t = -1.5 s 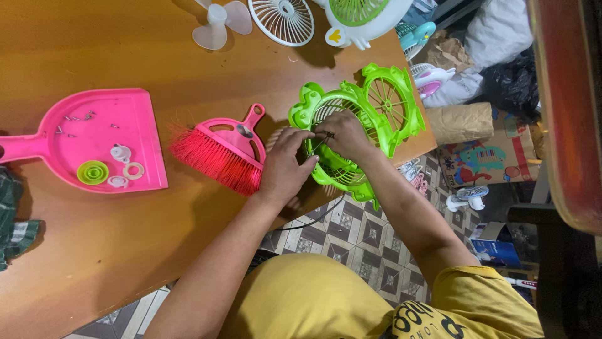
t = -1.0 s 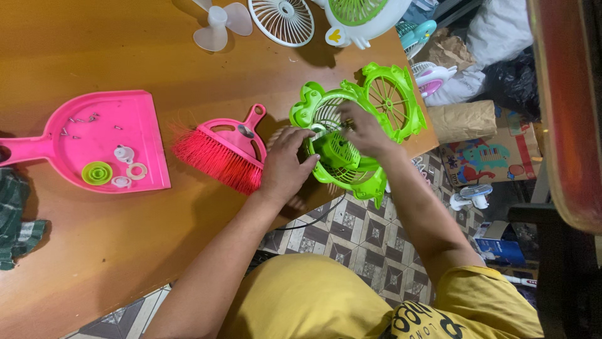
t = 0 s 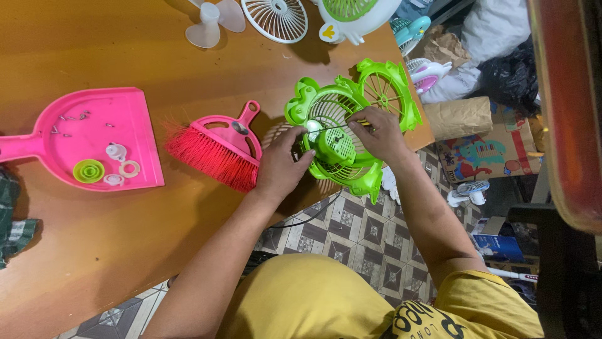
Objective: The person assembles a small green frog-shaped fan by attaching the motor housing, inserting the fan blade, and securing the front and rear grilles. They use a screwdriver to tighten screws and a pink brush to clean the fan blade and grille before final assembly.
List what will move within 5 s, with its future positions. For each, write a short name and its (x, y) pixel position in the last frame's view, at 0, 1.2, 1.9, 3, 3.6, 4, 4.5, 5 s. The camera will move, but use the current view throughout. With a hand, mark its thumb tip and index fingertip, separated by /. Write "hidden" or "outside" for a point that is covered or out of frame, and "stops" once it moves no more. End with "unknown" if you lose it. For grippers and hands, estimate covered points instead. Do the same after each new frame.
green frog-shaped fan body: (348, 135) (345, 140) (345, 140) (345, 139) (345, 138) (344, 138) (344, 137) (356, 122)
black and yellow screwdriver: (346, 125) (328, 124) (323, 126) (323, 125) (321, 123) (322, 124) (322, 124) (311, 85)
left hand: (313, 153)/(305, 130) (311, 154)/(303, 124) (312, 156)/(304, 128) (312, 157)/(304, 129) (311, 157)/(303, 129) (310, 155)/(302, 127) (311, 155)/(303, 127) (204, 131)/(200, 118)
right hand: (352, 124)/(352, 120) (334, 119)/(341, 113) (326, 118)/(307, 93) (321, 122)/(301, 90) (326, 119)/(306, 93) (329, 121)/(311, 89) (330, 119)/(317, 79) (339, 78)/(333, 69)

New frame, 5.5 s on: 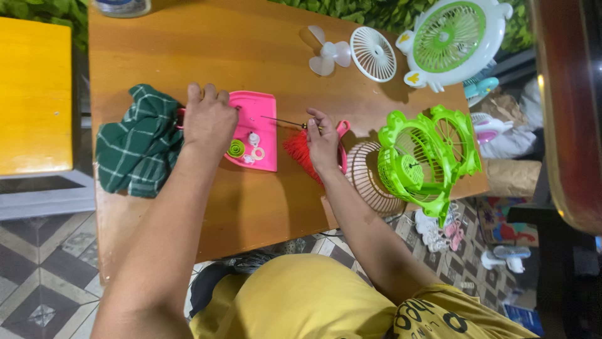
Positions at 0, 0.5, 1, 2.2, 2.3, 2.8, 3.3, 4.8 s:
green frog-shaped fan body: (426, 160) (426, 160) (426, 160) (421, 172) (421, 171) stops
black and yellow screwdriver: (297, 124) (340, 158) (434, 167) (399, 178) (400, 177) (399, 175) (395, 174) (425, 152)
left hand: (219, 123)/(219, 117) (319, 113)/(319, 113) (409, 143)/(410, 142) (392, 168)/(396, 139) (392, 167)/(397, 138) (391, 168)/(395, 140) stops
right hand: (310, 122)/(309, 112) (349, 121)/(350, 115) (418, 147)/(426, 143) (394, 165)/(391, 160) (393, 164)/(392, 160) (394, 164)/(395, 160) (392, 164)/(391, 159) (439, 148)/(438, 144)

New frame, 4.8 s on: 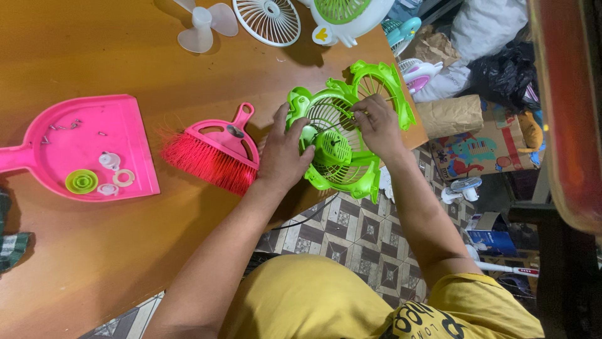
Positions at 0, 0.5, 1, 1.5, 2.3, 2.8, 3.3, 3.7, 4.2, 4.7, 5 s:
black and yellow screwdriver: (344, 121) (326, 128) (328, 128) (329, 127) (331, 127) (258, 106) (188, 134) (202, 129) (251, 154) (352, 171) (385, 171)
small metal screw: hidden hidden hidden hidden hidden hidden hidden hidden hidden (333, 157) (369, 159)
left hand: (313, 150)/(306, 119) (313, 151)/(304, 118) (312, 151)/(305, 120) (311, 151)/(302, 124) (311, 150)/(301, 122) (167, 137)/(159, 124) (115, 163)/(120, 161) (122, 144)/(125, 142) (225, 126)/(228, 127) (327, 155)/(328, 159) (363, 156)/(359, 157)
right hand: (357, 112)/(354, 108) (329, 119)/(317, 89) (334, 120)/(323, 91) (338, 118)/(328, 89) (345, 125)/(330, 91) (284, 111)/(273, 106) (197, 141)/(189, 129) (211, 135)/(203, 122) (233, 149)/(237, 135) (339, 159)/(341, 156) (368, 160)/(379, 154)

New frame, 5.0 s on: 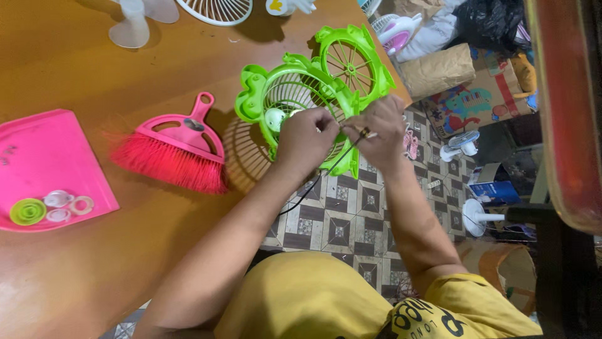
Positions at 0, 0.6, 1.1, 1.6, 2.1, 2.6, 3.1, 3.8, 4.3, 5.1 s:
black and yellow screwdriver: (358, 138) (337, 128) (340, 119) (256, 105) (142, 138) (151, 133) (200, 139) (336, 105) (219, 157) (159, 141)
left hand: (334, 126)/(331, 127) (319, 155)/(314, 158) (319, 153)/(320, 154) (122, 140)/(122, 134) (9, 141)/(14, 140) (17, 148)/(19, 149) (173, 124)/(180, 125) (261, 115)/(259, 118) (180, 145)/(180, 142) (14, 161)/(12, 163)
right hand: (340, 129)/(349, 122) (337, 134)/(334, 129) (341, 122)/(337, 117) (249, 105)/(248, 97) (149, 140)/(141, 128) (154, 137)/(148, 126) (184, 126)/(177, 118) (320, 101)/(323, 82) (212, 164)/(204, 144) (160, 148)/(156, 136)

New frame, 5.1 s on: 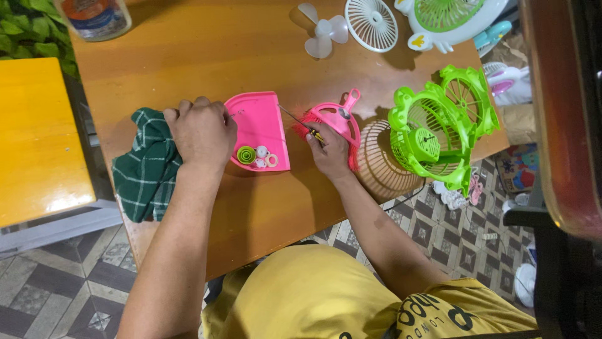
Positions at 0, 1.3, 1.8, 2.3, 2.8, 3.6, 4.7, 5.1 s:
green frog-shaped fan body: (440, 127) (440, 127) (440, 127) (440, 127) (440, 127) (440, 127) (440, 127) (416, 130)
black and yellow screwdriver: (309, 129) (312, 132) (324, 133) (334, 134) (330, 136) (312, 134) (406, 156) (452, 161)
left hand: (224, 116)/(221, 117) (240, 92)/(234, 99) (289, 124)/(289, 121) (313, 124)/(318, 130) (312, 134)/(311, 133) (226, 116)/(225, 119) (395, 137)/(393, 110) (419, 189)/(412, 179)
right hand: (309, 135)/(309, 124) (309, 136)/(309, 127) (315, 131)/(318, 123) (320, 129)/(322, 125) (317, 134)/(316, 129) (304, 136)/(306, 129) (394, 147)/(402, 141) (446, 164)/(445, 156)

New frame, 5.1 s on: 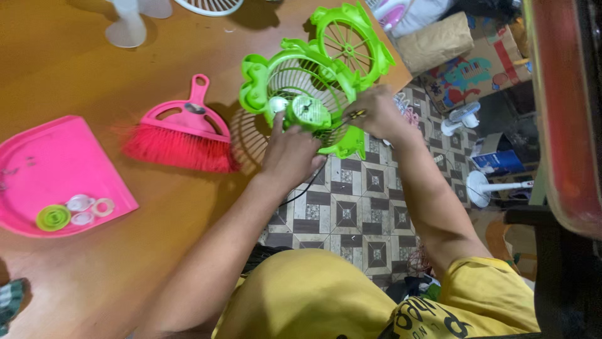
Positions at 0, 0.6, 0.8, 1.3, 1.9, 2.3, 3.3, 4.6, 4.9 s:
green frog-shaped fan body: (315, 89) (315, 84) (314, 83) (317, 77) (315, 80) stops
black and yellow screwdriver: (352, 117) (336, 114) (337, 109) (369, 98) (359, 91) (357, 93) (340, 102) stops
left hand: (323, 161)/(314, 152) (323, 159)/(313, 153) (323, 157)/(314, 153) (320, 114)/(324, 92) (306, 113)/(307, 105) (308, 112)/(308, 105) (309, 112)/(309, 104) (300, 117)/(301, 105) (302, 116)/(304, 106)
right hand: (347, 121)/(343, 113) (338, 122)/(334, 117) (335, 119)/(334, 108) (377, 96)/(376, 93) (367, 90)/(366, 85) (367, 88)/(365, 83) (352, 98)/(342, 67) (349, 102)/(334, 75) (350, 98)/(335, 71)

